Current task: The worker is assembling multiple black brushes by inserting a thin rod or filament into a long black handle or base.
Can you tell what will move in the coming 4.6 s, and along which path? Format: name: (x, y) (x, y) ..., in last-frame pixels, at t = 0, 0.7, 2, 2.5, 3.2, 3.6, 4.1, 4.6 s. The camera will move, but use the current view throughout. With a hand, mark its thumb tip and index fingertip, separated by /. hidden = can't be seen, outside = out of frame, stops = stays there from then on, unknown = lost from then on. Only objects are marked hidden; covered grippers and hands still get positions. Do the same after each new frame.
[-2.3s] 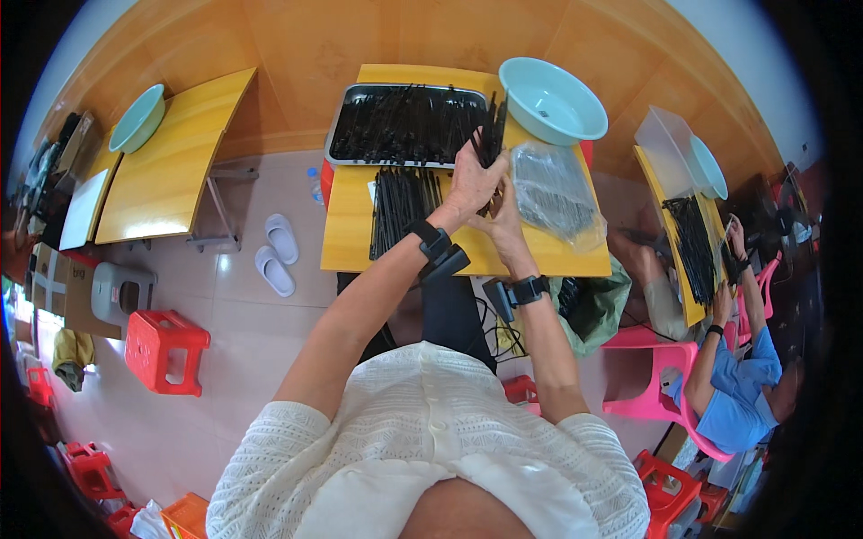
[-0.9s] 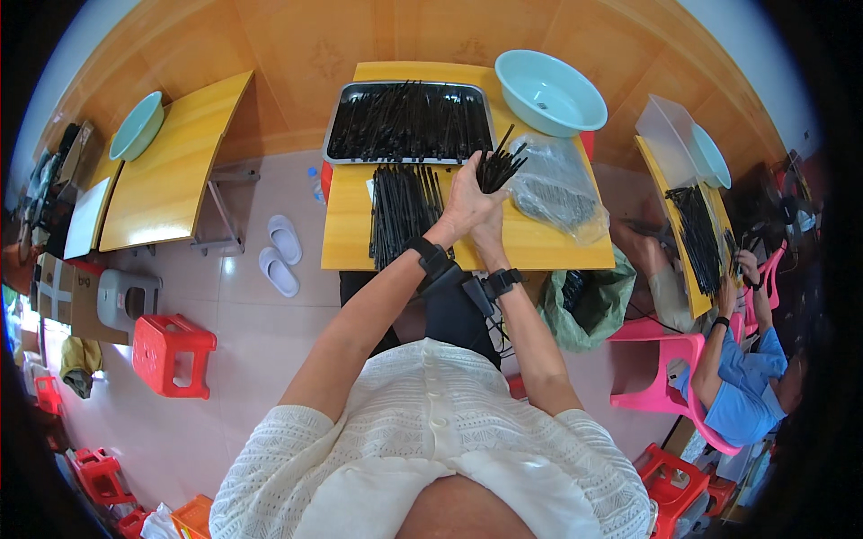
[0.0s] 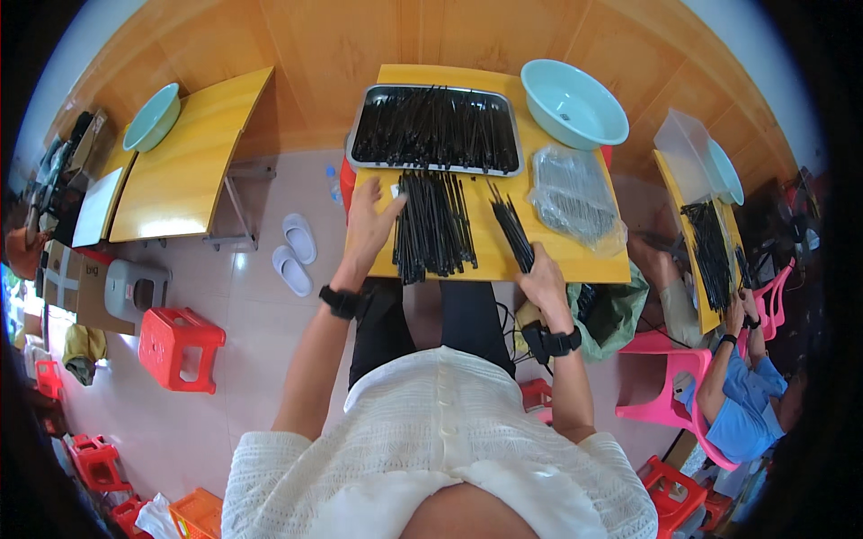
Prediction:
bundle of black rods: (514, 233) (472, 214) hidden hidden hidden hidden hidden hidden
left hand: (412, 199)/(383, 176) (425, 227)/(398, 203) unknown
right hand: (521, 269)/(531, 246) (463, 229)/(494, 210) (501, 253)/(509, 240) (452, 300)/(471, 296) (464, 298)/(479, 299) (504, 279)/(510, 285) (477, 232)/(481, 216) (502, 240)/(504, 232)

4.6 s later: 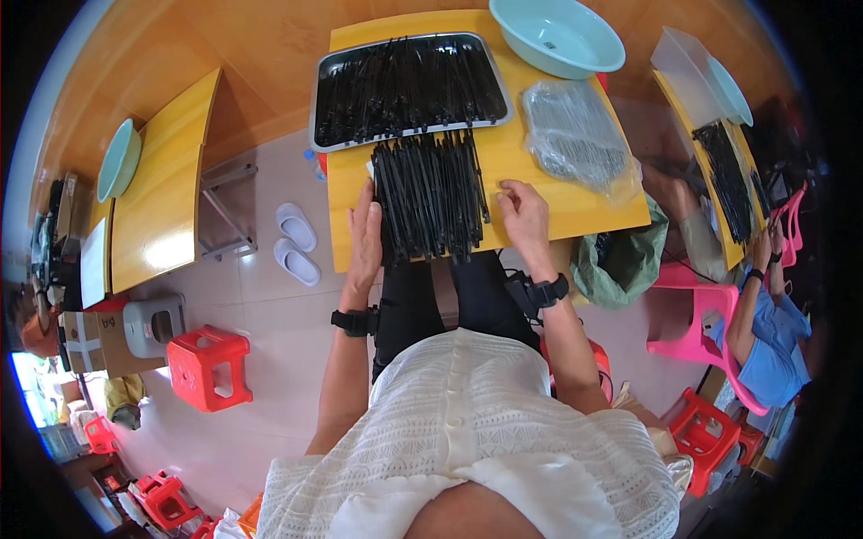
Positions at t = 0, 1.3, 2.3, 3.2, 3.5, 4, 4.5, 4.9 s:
black hinged rod: hidden (517, 182) (522, 184) (484, 201) (482, 223) (471, 228) stops
left hand: (374, 206)/(368, 182) (483, 226)/(481, 187) (476, 219)/(471, 184) (479, 240)/(481, 248) (475, 259)/(480, 258) (463, 264)/(458, 251) (459, 271)/(454, 261) (460, 269)/(452, 262)
right hand: (503, 198)/(504, 188) (532, 220)/(536, 208) (534, 220)/(538, 209) (491, 246)/(497, 233) (485, 239)/(486, 236) (599, 192)/(597, 190) (598, 161)/(603, 160) (604, 171)/(601, 172)

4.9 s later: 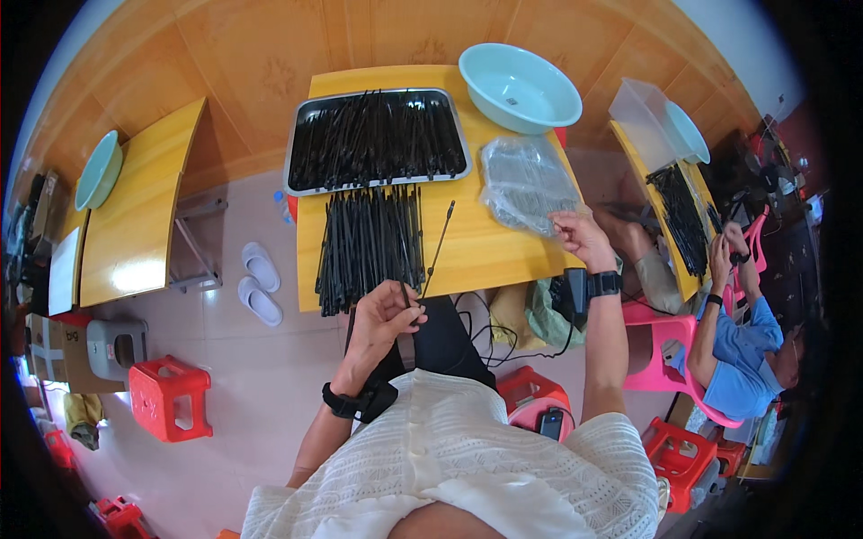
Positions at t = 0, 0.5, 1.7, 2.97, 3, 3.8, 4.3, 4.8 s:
black hinged rod: (427, 268) (431, 272) (434, 283) (445, 286) (445, 284) (432, 275) stops
thin metal wire: hidden (578, 281) (456, 265) (446, 279) (446, 279) (445, 242) (448, 252) (452, 256)
left hand: (418, 310)/(410, 303) (421, 313)/(412, 306) (417, 325)/(416, 281) (424, 325)/(423, 286) (423, 323)/(422, 289) (417, 307)/(415, 307) (424, 310)/(418, 313) (425, 318)/(421, 318)
right hand: (556, 218)/(554, 218) (579, 279)/(567, 259) (455, 267)/(451, 246) (441, 276)/(445, 258) (442, 276)/(447, 258) (452, 261)/(448, 257) (446, 254)/(453, 224) (442, 261)/(460, 218)

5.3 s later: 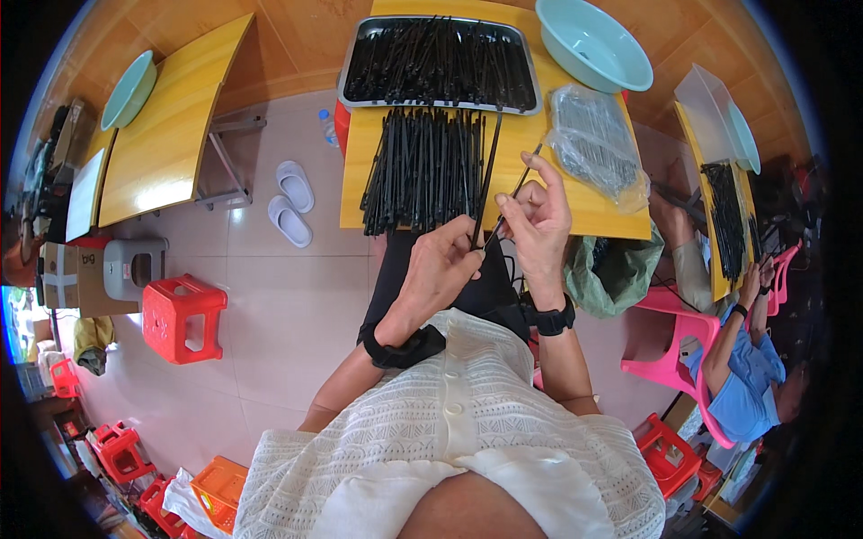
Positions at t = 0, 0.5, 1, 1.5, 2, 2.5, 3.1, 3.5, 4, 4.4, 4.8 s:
black hinged rod: (496, 209) (492, 209) (486, 184) (540, 179) (546, 182) stops
black hinged rod: hidden hidden hidden hidden hidden (481, 166) (502, 165) (510, 185) (494, 202) (510, 220) (503, 217)
left hand: (477, 257)/(466, 255) (477, 253)/(477, 245) (483, 256)/(481, 246) (479, 260)/(480, 240) (482, 262)/(483, 244) (442, 217)/(446, 199) (467, 230)/(473, 218) (498, 235)/(497, 221) (492, 229)/(491, 225) (481, 244)/(490, 237) (487, 264)/(484, 252)
right hand: (499, 199)/(523, 156) (496, 194)/(521, 153) (487, 215)/(495, 186) (537, 204)/(544, 193) (549, 210)/(555, 199) (489, 193)/(491, 181) (510, 202)/(518, 193) (518, 227)/(524, 220) (500, 243)/(510, 223) (518, 231)/(511, 213) (522, 228)/(515, 215)

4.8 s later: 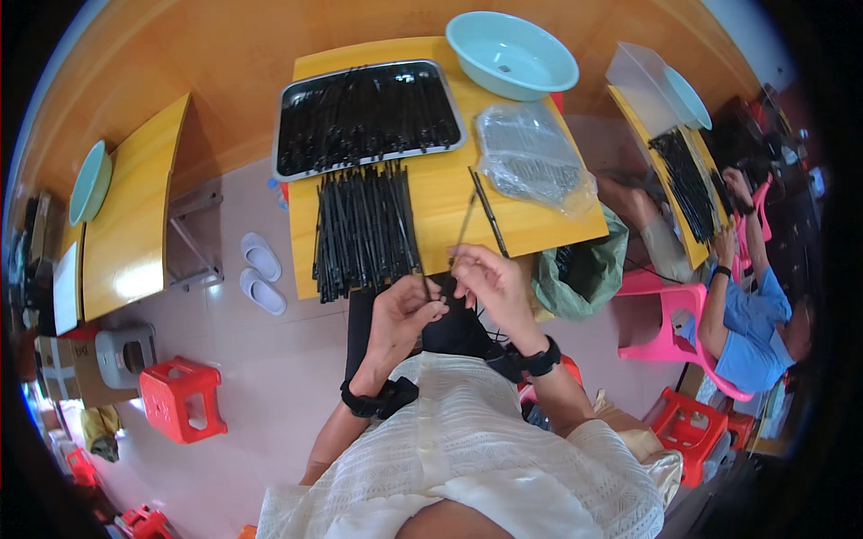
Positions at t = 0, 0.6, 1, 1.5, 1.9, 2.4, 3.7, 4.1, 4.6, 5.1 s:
black hinged rod: (445, 259) (426, 249) (421, 248) (413, 242) (404, 243) (436, 261) (448, 269) (445, 271) (425, 265) (424, 257)
thin metal wire: hidden hidden hidden hidden (585, 216) (460, 249) (435, 276) (440, 269) (434, 219) (437, 232)
left hand: (440, 307)/(435, 296) (422, 302)/(416, 295) (417, 300)/(410, 293) (412, 296)/(403, 290) (411, 298)/(402, 292) (426, 308)/(417, 261) (428, 310)/(417, 258) (425, 305)/(422, 275) (414, 293)/(414, 300) (423, 298)/(416, 302)
right hand: (465, 266)/(457, 254) (544, 172)/(548, 172) (544, 167)/(545, 167) (553, 163)/(556, 168) (587, 228)/(583, 227) (465, 245)/(462, 234) (433, 268)/(428, 263) (432, 266)/(430, 259) (448, 247)/(438, 242) (440, 242)/(437, 228)

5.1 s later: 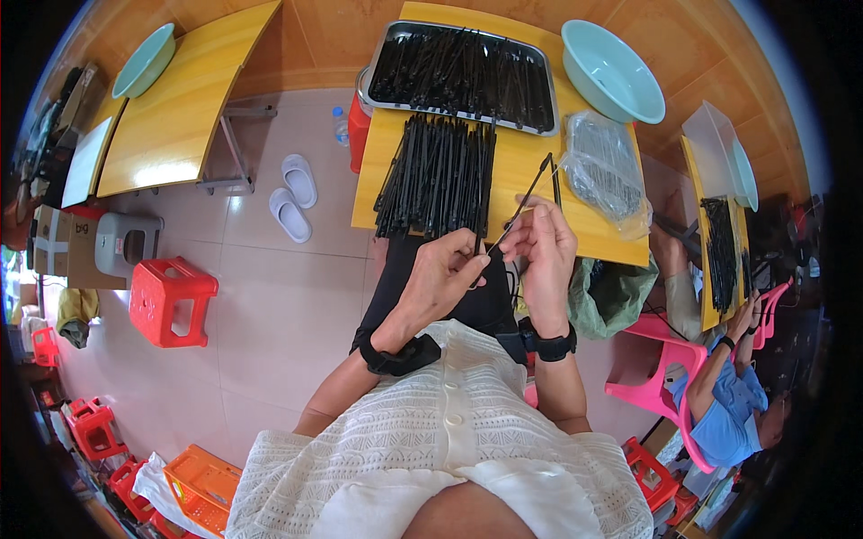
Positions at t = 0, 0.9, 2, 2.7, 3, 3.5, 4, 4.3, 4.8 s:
black hinged rod: (502, 222) (501, 222) (493, 213) (492, 196) (557, 207) stops
thin metal wire: (523, 202) (515, 211) (505, 204) hidden hidden hidden hidden hidden hidden
left hand: (484, 262)/(476, 264) (483, 271)/(475, 269) (478, 260)/(476, 256) (475, 245)/(468, 200) (473, 251)/(478, 230) (478, 260)/(482, 246) (433, 228)/(437, 218) (407, 240)/(410, 228) (426, 258)/(432, 248)
right hand: (525, 212)/(523, 199) (503, 220)/(520, 188) (492, 219)/(513, 176) (501, 265)/(510, 233) (558, 256)/(562, 238) (554, 249)/(570, 233) (553, 239)/(566, 228) (509, 227)/(520, 215) (477, 206)/(487, 197)

